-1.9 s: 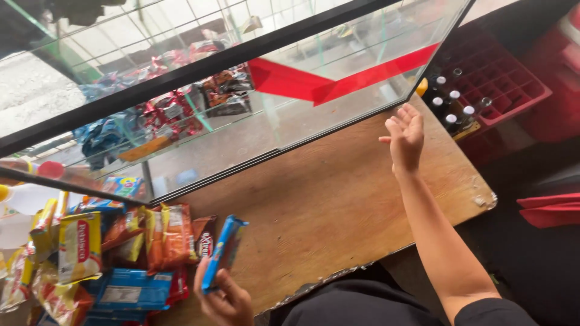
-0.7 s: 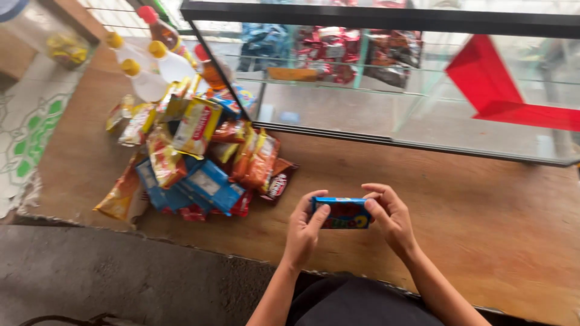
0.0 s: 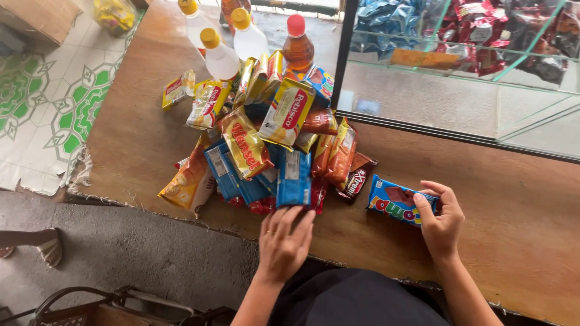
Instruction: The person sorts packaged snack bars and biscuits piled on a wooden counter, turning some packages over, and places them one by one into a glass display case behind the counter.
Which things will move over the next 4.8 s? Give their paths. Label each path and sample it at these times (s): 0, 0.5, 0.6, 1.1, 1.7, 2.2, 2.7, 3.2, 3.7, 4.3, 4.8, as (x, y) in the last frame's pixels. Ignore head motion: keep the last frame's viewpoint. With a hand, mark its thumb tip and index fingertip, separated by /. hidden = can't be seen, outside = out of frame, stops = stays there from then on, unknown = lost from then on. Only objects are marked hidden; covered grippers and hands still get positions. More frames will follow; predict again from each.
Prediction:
blue Combi snack pack: (401, 202) (403, 196) (400, 194) (491, 207) stops
red Fita Spreadz pack: hidden hidden hidden (348, 218) (351, 191) (394, 208) (397, 202) (410, 171) (391, 193) (398, 236) (392, 193)
blue snack pack with white label: (293, 177) (310, 167) (313, 168) (324, 182) (374, 220) (430, 231) (447, 233) stops
blue snack pack with white label: (270, 178) (270, 178) (270, 178) (295, 181) (325, 203) (356, 215) stops
yellow Hansel biscuit pack: (245, 143) (245, 143) (245, 143) (245, 143) (222, 136) (239, 155) stops
gold and red Hansel pack: (341, 154) (341, 154) (341, 154) (347, 135) (376, 142) (428, 158) (439, 163) stops
gold and red Hansel pack: (324, 154) (324, 154) (324, 154) (330, 136) (387, 138) (446, 149) (449, 144) stops
yellow Rebisco cracker pack: (287, 112) (287, 112) (287, 112) (287, 112) (261, 101) (273, 106) stops
left hand: (306, 222)/(307, 211) (325, 209)/(328, 200) (332, 213)/(335, 204) (317, 185)/(315, 165) (270, 156)/(266, 140) (337, 190)/(334, 176) (395, 181)/(387, 154) (407, 148)/(407, 113) (385, 229)/(380, 191) (369, 256)/(397, 221) (293, 239)/(300, 207)
right hand: (419, 195)/(424, 185) (421, 193)/(422, 190) (412, 188)/(414, 186) (314, 182)/(314, 162) (346, 208)/(346, 186) (412, 209)/(409, 195) (395, 230)/(407, 194) (415, 195)/(420, 174) (389, 247)/(393, 210) (439, 217)/(434, 176) (441, 199)/(436, 187)

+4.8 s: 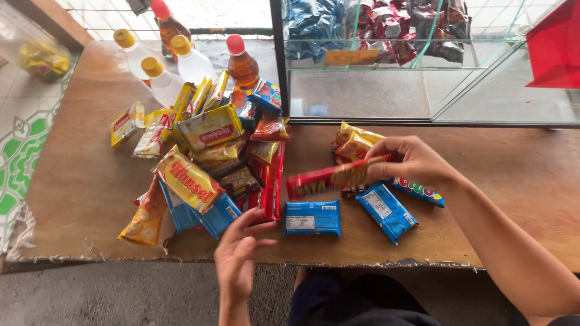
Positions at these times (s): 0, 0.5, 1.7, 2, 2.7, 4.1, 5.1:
red Fita Spreadz pack: (333, 177) (352, 80) (354, 54) (347, 58) (314, 57) (294, 58) (293, 68)
left hand: (249, 238)/(253, 208) (183, 226)/(201, 229) (197, 216)/(207, 236) (199, 215)/(207, 234) stops
right hand: (373, 174)/(368, 165) (378, 90)/(382, 85) (360, 47)/(364, 50) (359, 55)/(362, 53) (335, 45)/(335, 43) (294, 71)/(299, 55) (286, 75)/(289, 59)

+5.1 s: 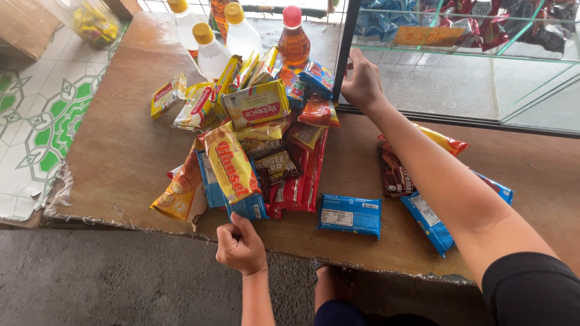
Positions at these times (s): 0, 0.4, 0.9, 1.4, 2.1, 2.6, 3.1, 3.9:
red Fita Spreadz pack: (312, 172) (312, 172) (312, 172) (330, 177) (334, 182) (386, 176) (364, 194) (370, 203)
left hand: (234, 213)/(239, 232) (229, 219)/(230, 229) (215, 237)/(213, 241) (161, 216)/(161, 212) (172, 211)/(153, 212) (174, 212)/(146, 216) (172, 208)/(147, 213) (163, 212)/(147, 211)
right hand: (338, 73)/(344, 56) (351, 136)/(361, 114) (286, 209)/(297, 184) (354, 199)/(350, 187) (335, 218)/(350, 182) (416, 190)/(406, 184) (396, 182)/(390, 187) (408, 230)/(394, 197)

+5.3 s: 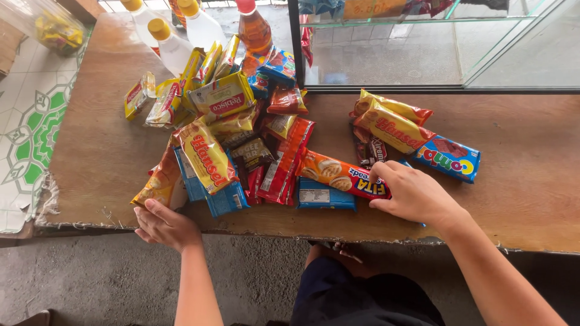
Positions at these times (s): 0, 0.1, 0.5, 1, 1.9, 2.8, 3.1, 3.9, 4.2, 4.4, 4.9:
red Fita Spreadz pack: (344, 176) (344, 175) (350, 174) (352, 67) (316, 39) (311, 45) stops
red Fita Spreadz pack: (286, 159) (286, 159) (286, 159) (286, 159) (286, 159) (286, 159) (289, 154) (346, 168) (346, 171) (334, 168) (330, 184)
left hand: (150, 202)/(136, 207) (149, 202)/(136, 207) (150, 202)/(136, 207) (149, 203)/(134, 208) (150, 202)/(135, 206) (149, 202)/(135, 205) (149, 203)/(137, 206) (163, 204)/(136, 208) (361, 223)/(348, 188) (361, 217)/(354, 183) (321, 214)/(307, 188)
right hand: (372, 204)/(375, 181) (372, 203)/(371, 176) (376, 198)/(380, 175) (361, 86)/(351, 84) (300, 59)/(314, 27) (266, 207)/(264, 184) (275, 204)/(265, 184) (348, 204)/(359, 168) (359, 206)/(364, 176) (355, 214)/(357, 184) (360, 213)/(355, 196)

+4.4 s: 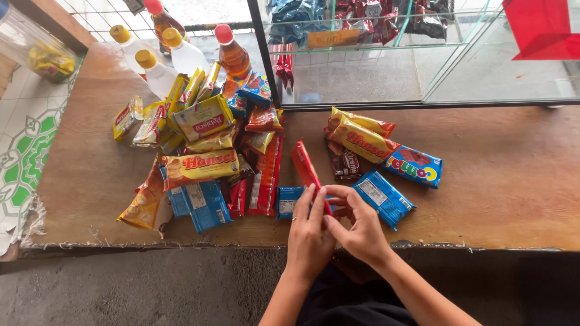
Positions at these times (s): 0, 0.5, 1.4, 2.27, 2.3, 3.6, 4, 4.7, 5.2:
red Fita Spreadz pack: (311, 177) (308, 192) (324, 161) (298, 60) (298, 60) (288, 56) stops
left hand: (332, 219)/(323, 187) (295, 218)/(283, 194) (314, 194)/(315, 182) (306, 68)/(297, 58) (307, 69)/(297, 58) (310, 64)/(306, 56) (307, 74)/(306, 76) (308, 74)/(306, 74) (305, 72)/(303, 65)
right hand: (326, 217)/(327, 188) (333, 217)/(329, 201) (358, 198)/(351, 182) (338, 236)/(338, 231) (338, 236)/(338, 231) (341, 237)/(339, 234) stops

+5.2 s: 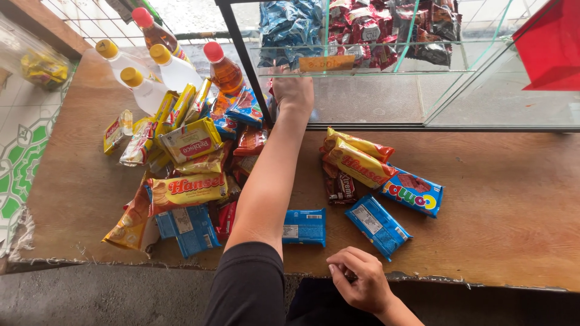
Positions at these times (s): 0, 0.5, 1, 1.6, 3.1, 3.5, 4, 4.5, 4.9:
red Fita Spreadz pack: (281, 71) (283, 68) (283, 68) (286, 85) (286, 85) (286, 85) (286, 85) (286, 85) hidden
red Fita Spreadz pack: (251, 199) (251, 199) (251, 199) (251, 199) (264, 219) (294, 245) (343, 245) (307, 109) (296, 72)
left hand: (301, 87)/(299, 80) (298, 93)/(298, 96) (300, 90)/(300, 88) (325, 145)/(320, 143) (252, 251)/(252, 238) (265, 280)/(276, 259) (318, 288)/(321, 266) (304, 135)/(299, 126) (295, 75)/(297, 75)
right hand: (333, 266)/(332, 264) (333, 265)/(330, 263) (333, 265)/(332, 263) (331, 263)/(329, 260) (313, 280)/(309, 251) (331, 260)/(325, 241) (371, 237)/(363, 220) (339, 261)/(338, 248) (339, 265)/(337, 259)

